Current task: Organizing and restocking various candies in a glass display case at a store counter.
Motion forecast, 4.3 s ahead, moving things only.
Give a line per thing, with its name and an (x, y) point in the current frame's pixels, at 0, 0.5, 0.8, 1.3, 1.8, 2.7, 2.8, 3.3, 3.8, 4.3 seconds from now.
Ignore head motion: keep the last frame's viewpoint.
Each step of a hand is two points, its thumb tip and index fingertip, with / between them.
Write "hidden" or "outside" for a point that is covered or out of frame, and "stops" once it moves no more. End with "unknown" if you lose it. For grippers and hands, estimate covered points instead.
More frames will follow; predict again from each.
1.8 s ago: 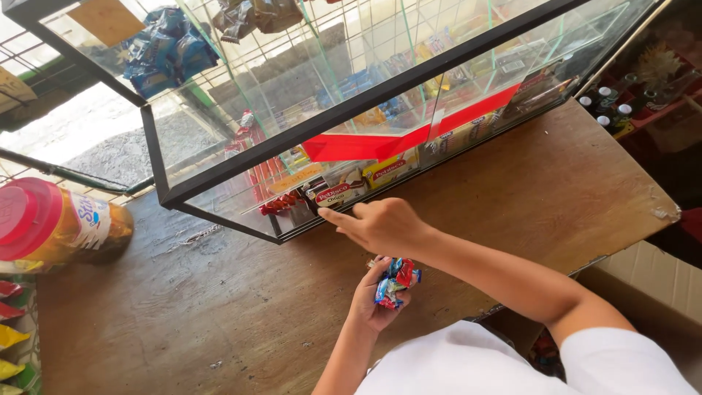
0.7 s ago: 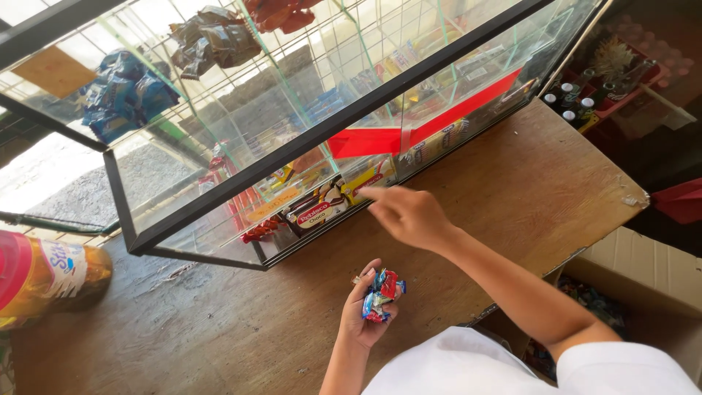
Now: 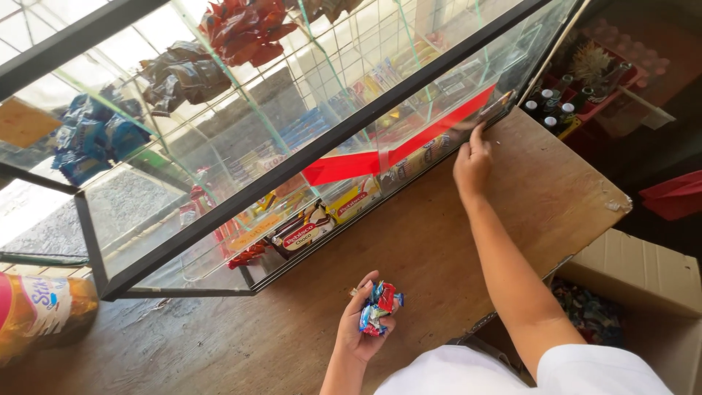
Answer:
sliding glass door with red stripe: (344, 167) (344, 167) (344, 167) (344, 167) (344, 167) (344, 167) (344, 167) (344, 167) (363, 159) (401, 132)
handful of assorted wrapped candies: (380, 307) (391, 306) (394, 301) (399, 299) (399, 300) (391, 306) (388, 307) (387, 305) (377, 309) (377, 307)
left hand: (367, 284)/(374, 274) (378, 281)/(385, 271) (382, 276)/(389, 266) (389, 274)/(396, 265) (390, 275)/(398, 266) (382, 281)/(389, 271) (378, 282)/(385, 273) (374, 281)/(380, 272) (364, 287)/(371, 276) (363, 283)/(369, 273)
right hand: (467, 142)/(481, 119) (483, 135)/(498, 107) (471, 143)/(477, 119) (472, 146)/(480, 118) (511, 128)/(508, 105) (491, 131)/(493, 101) (490, 131)/(490, 101) (420, 179)/(417, 176) (354, 224)/(332, 205) (381, 203)/(359, 184)

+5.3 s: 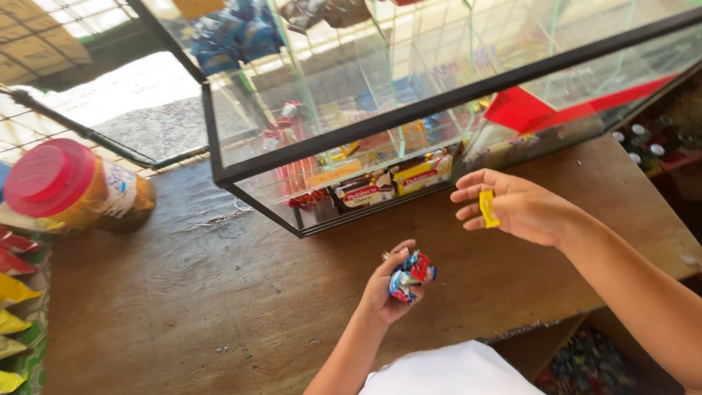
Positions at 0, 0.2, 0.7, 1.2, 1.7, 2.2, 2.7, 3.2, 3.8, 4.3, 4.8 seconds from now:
handful of assorted wrapped candies: (410, 275) (408, 276) (400, 278) (399, 271) (398, 267) (399, 258) (410, 265) (405, 266) (402, 271) (402, 266) (407, 262)
yellow wrapped candy: (488, 208) (466, 200) (437, 137) hidden hidden hidden hidden hidden hidden hidden hidden
red wrapped candy: hidden hidden hidden hidden (408, 256) (409, 247) (422, 260) (423, 243) (424, 218) (420, 157) (416, 94)
left hand: (402, 251)/(410, 243) (398, 252)/(406, 243) (391, 255)/(398, 245) (389, 247)/(396, 237) (386, 244)/(394, 235) (387, 236)/(396, 224) (402, 238)/(413, 227) (396, 241)/(406, 230) (393, 246)/(402, 237) (393, 244)/(402, 234) (398, 238)/(408, 225)
right hand: (484, 206)/(461, 186) (470, 206)/(450, 189) (439, 144)/(434, 137) (430, 148)/(421, 112) (351, 147)/(355, 148) (368, 170)/(359, 164) (416, 276)/(412, 250) (425, 247)/(419, 238) (429, 222)/(426, 212) (420, 149)/(426, 123) (426, 192)/(423, 176)

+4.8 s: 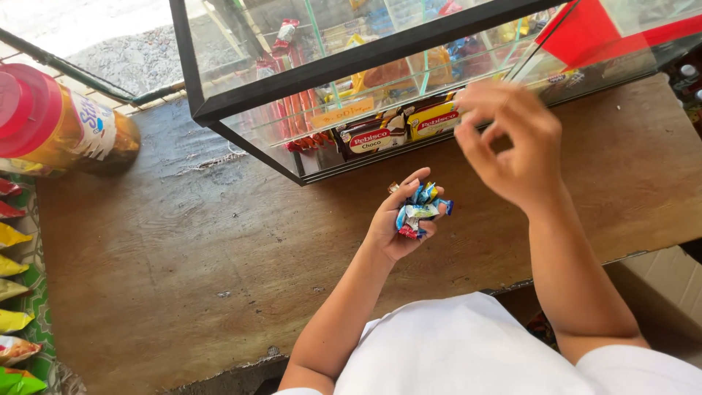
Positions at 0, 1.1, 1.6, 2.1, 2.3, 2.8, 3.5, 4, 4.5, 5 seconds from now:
handful of assorted wrapped candies: (420, 211) (422, 208) (413, 223) (421, 207) (424, 191) (427, 198) (395, 202) (391, 220) (391, 218) (410, 224)
dark blue wrapped candy: hidden hidden hidden (447, 199) (452, 184) (459, 190) (438, 163) hidden hidden hidden
cream and brown wrapped candy: hidden hidden hidden hidden hidden hidden hidden (366, 200) (370, 196) (393, 202)
white and green wrapped candy: hidden hidden hidden hidden hidden (430, 198) (399, 203) (395, 219) (396, 217) (420, 227)
yellow wrapped candy: hidden (431, 190) (423, 206) (432, 187) (435, 171) (441, 178) (407, 181) (400, 200) (401, 197) (426, 203)
left hand: (413, 184)/(424, 171) (415, 182)/(426, 170) (409, 195)/(417, 185) (414, 181)/(422, 168) (417, 167)/(427, 153) (422, 168)/(436, 152) (387, 175)/(398, 159) (378, 191)/(391, 182) (388, 194)/(394, 177) (417, 208)/(425, 186)
right hand: (456, 130)/(454, 108) (622, 73)/(628, 62) unknown

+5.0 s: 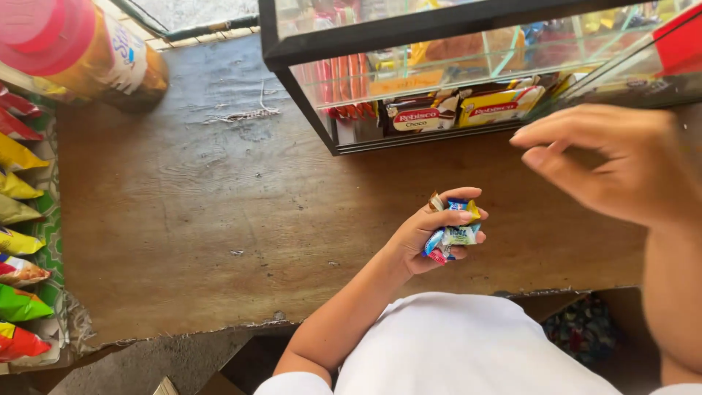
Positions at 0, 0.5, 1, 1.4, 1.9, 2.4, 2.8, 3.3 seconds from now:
handful of assorted wrapped candies: (451, 228) (457, 254) (454, 240) (453, 234) (449, 235) (438, 223) (433, 187) (449, 181)
cream and brown wrapped candy: (437, 202) (446, 222) (477, 164) (559, 113) outside hidden hidden hidden
white and green wrapped candy: (462, 234) (469, 254) (460, 243) (460, 239) (455, 238) (443, 226) (439, 191) (458, 180)
yellow wrapped candy: (473, 210) (473, 216) (474, 222) (474, 219) (467, 218) (454, 203) (450, 167) (470, 159)
left hand: (464, 214)/(473, 190) (477, 236)/(482, 221) (468, 225)/(477, 204) (466, 221)/(475, 202) (458, 215)/(465, 198) (435, 194)/(450, 184) (419, 149)/(444, 147) (442, 144)/(467, 137)
right hand: (531, 152)/(523, 137) (457, 217)/(447, 211) (510, 182)/(500, 166) (569, 152)/(579, 126) (625, 8)/outside outside (590, 131)/(576, 122) (477, 198)/(474, 174)

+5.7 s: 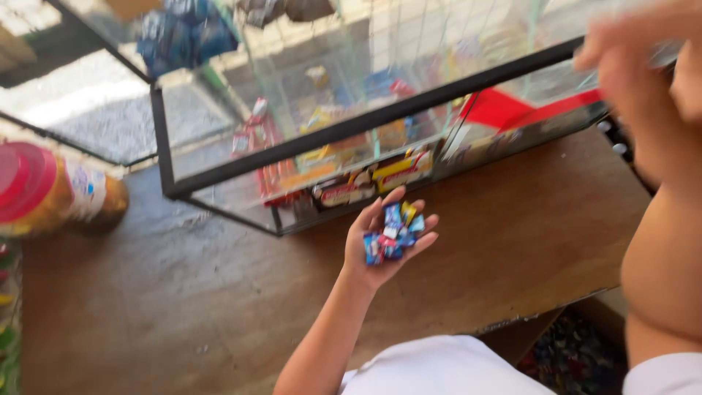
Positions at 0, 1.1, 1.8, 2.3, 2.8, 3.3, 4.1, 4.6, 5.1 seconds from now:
handful of assorted wrapped candies: (392, 234) (381, 253) (370, 251) (378, 250) (390, 255) (390, 257) (377, 269) (367, 279) (364, 261)
light blue wrapped candy: (417, 223) (405, 242) (391, 240) (401, 241) (414, 249) (425, 239) (598, 74) hidden hidden
yellow wrapped candy: (408, 212) hidden (367, 235) (379, 232) (399, 235) (399, 222) (400, 198) stops
blue wrapped candy: hidden hidden (377, 248) (385, 248) (399, 251) (404, 249) (390, 256) (379, 266) (376, 248)
left hand: (377, 203)/(397, 192) (370, 214)/(391, 206) (351, 218)/(373, 207) (359, 215)/(384, 205) (374, 216)/(402, 206) (379, 219)/(405, 211) (373, 236)/(389, 228) (360, 247)/(373, 238) (352, 232)/(367, 221)
right hand: (589, 104)/(580, 80) (387, 236)/(378, 228) unknown

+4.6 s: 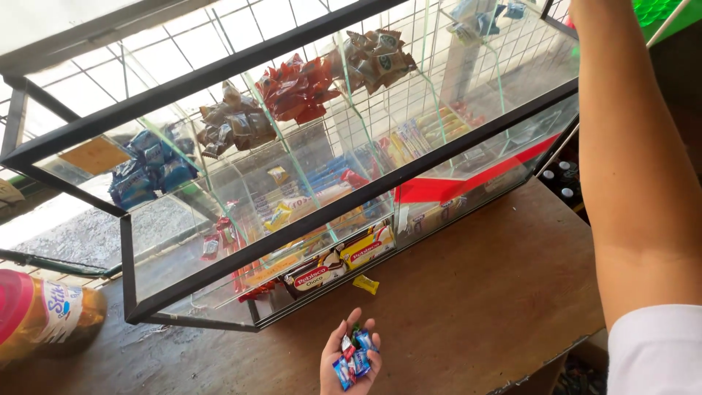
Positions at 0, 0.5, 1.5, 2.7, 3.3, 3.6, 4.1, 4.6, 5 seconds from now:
handful of assorted wrapped candies: (354, 358) (348, 339) (341, 346) (338, 329) (348, 331) (343, 332) (333, 339) (331, 333) (331, 322)
blue wrapped candy: (365, 341) (357, 323) (351, 333) (351, 311) (363, 309) (349, 307) (138, 117) hidden hidden
left hand: (343, 324)/(355, 312) (332, 310)/(345, 296) (325, 318)/(338, 302) (317, 298)/(334, 277) (332, 297)/(348, 276) (325, 300)/(340, 282) (314, 306)/(326, 287) (312, 302)/(324, 284) (312, 290)/(327, 269)

